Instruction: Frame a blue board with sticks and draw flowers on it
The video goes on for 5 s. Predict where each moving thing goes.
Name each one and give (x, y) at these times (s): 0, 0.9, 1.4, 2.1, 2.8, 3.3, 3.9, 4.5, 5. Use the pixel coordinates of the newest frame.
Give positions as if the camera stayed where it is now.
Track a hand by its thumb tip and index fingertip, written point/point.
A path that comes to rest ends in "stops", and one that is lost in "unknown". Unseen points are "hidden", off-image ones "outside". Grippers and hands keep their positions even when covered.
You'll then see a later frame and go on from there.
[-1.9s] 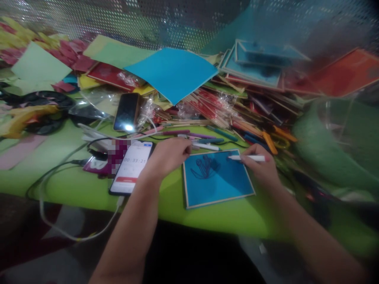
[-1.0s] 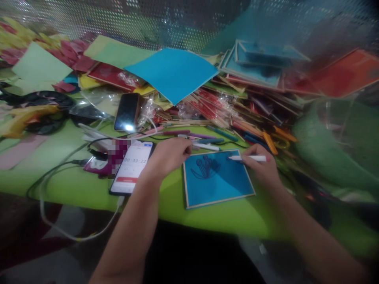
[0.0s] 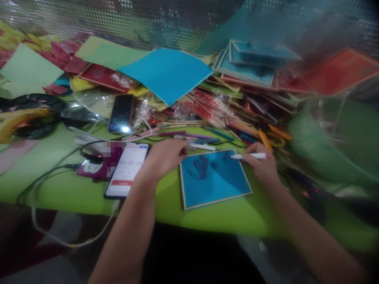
right hand: (242, 155)/(247, 157) (243, 155)/(247, 156) (243, 153)/(247, 155) (243, 154)/(247, 156) (241, 155)/(246, 157) (244, 152)/(248, 154) (236, 159)/(242, 160) (236, 160)/(241, 161) (238, 162)/(245, 164)

